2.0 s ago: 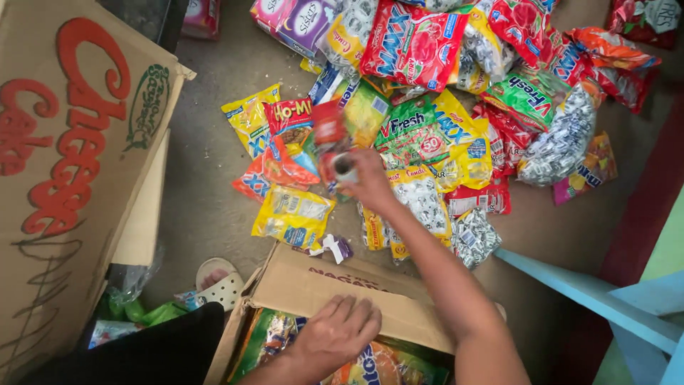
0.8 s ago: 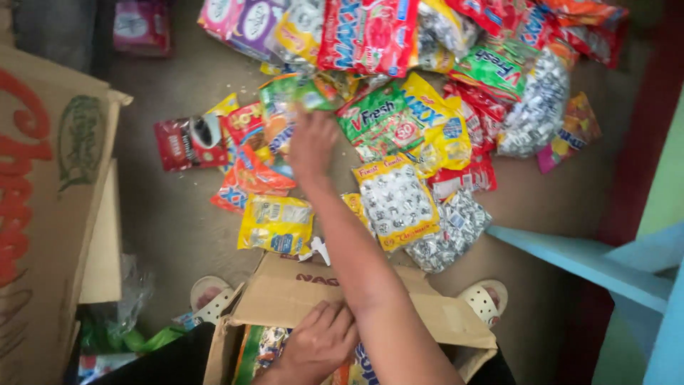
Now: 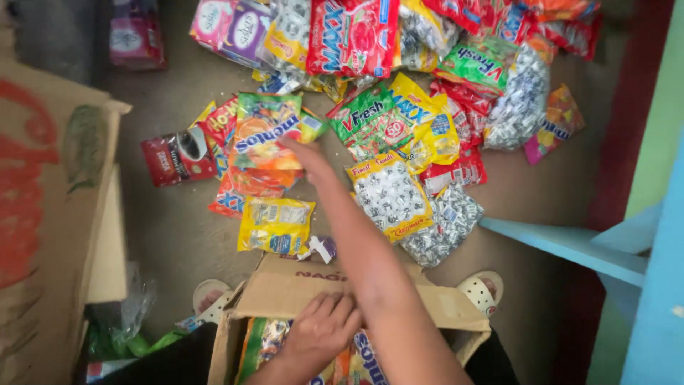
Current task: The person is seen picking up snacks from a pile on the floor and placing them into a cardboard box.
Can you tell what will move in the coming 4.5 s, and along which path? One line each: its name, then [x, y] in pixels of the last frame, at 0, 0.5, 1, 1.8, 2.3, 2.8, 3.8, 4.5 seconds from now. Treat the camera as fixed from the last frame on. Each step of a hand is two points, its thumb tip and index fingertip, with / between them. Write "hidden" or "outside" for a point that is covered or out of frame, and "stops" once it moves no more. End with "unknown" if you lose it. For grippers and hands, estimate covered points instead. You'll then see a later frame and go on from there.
green and orange Mentos bags: [268, 132] [395, 265] outside outside outside outside outside outside
orange Maxx candy bag: [259, 182] [259, 182] [290, 223] [289, 194] [302, 189] [322, 194] [324, 182] [337, 175]
small open cardboard box: [347, 326] outside stops
left hand: [351, 326]/[355, 305] [305, 263]/[341, 239] outside/[303, 368] outside outside outside/[184, 374] outside/[181, 369] outside/[163, 351]
right hand: [280, 138]/[283, 135] [435, 277]/[420, 239] outside outside outside/[290, 356] outside/[303, 350] outside outside

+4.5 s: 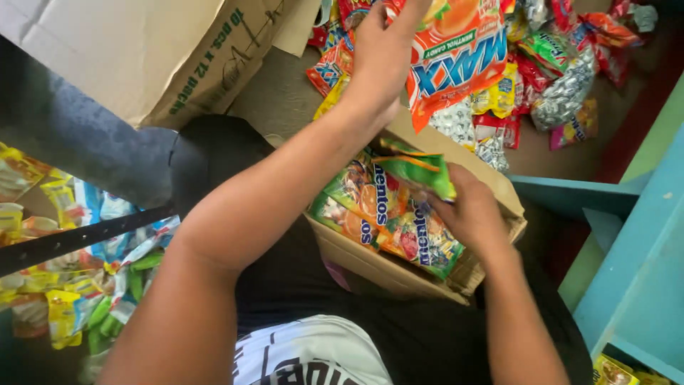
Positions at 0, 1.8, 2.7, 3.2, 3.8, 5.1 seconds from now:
green and orange Mentos bags: [369, 192] [358, 204] [355, 196] [363, 208] stops
orange Maxx candy bag: [454, 51] [442, 77] [447, 86] [466, 156] [504, 119] [509, 97]
left hand: outside [409, 23]/[405, 29] [428, 40]/[427, 49] [509, 130]/[515, 116] [461, 99]/[463, 85] [396, 158]/[389, 142]
right hand: [420, 198]/[425, 173] [426, 210]/[426, 182] [382, 187]/[376, 162] [483, 187]/[480, 156] [506, 170]/[494, 157] [461, 199]/[463, 197]

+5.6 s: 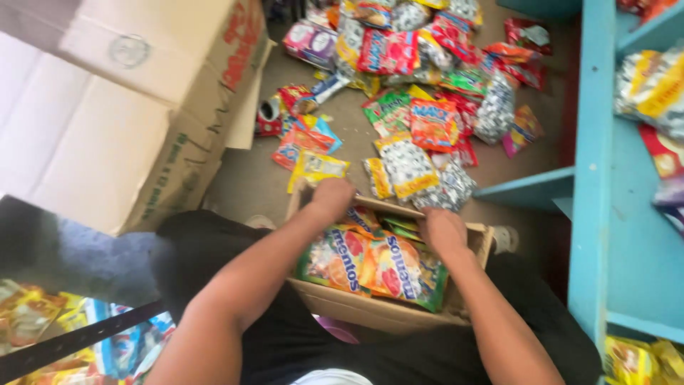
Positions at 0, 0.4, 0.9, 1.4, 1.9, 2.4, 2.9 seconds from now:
small open cardboard box: [385, 265] [383, 261] [379, 258] [380, 261] [384, 266] [388, 260] [380, 247]
right hand: [423, 222]/[424, 216] [429, 222]/[426, 217] [421, 219]/[426, 219] [425, 226]/[415, 212] [409, 222]/[411, 211] [405, 224]/[411, 208] [509, 97]/[511, 72]

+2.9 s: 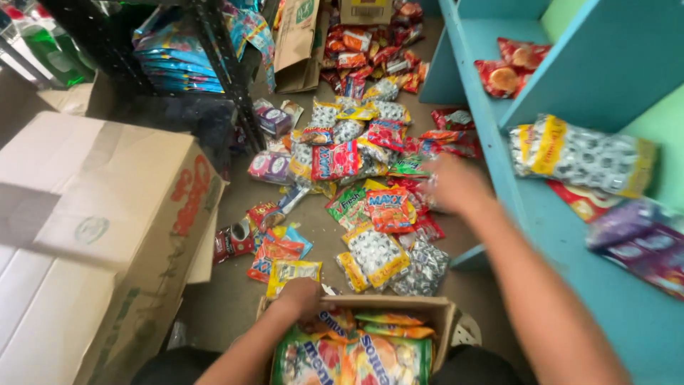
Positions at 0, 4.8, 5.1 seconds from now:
left hand: [317, 304]/[315, 298] [330, 178]/[334, 172] [338, 183]/[336, 161]

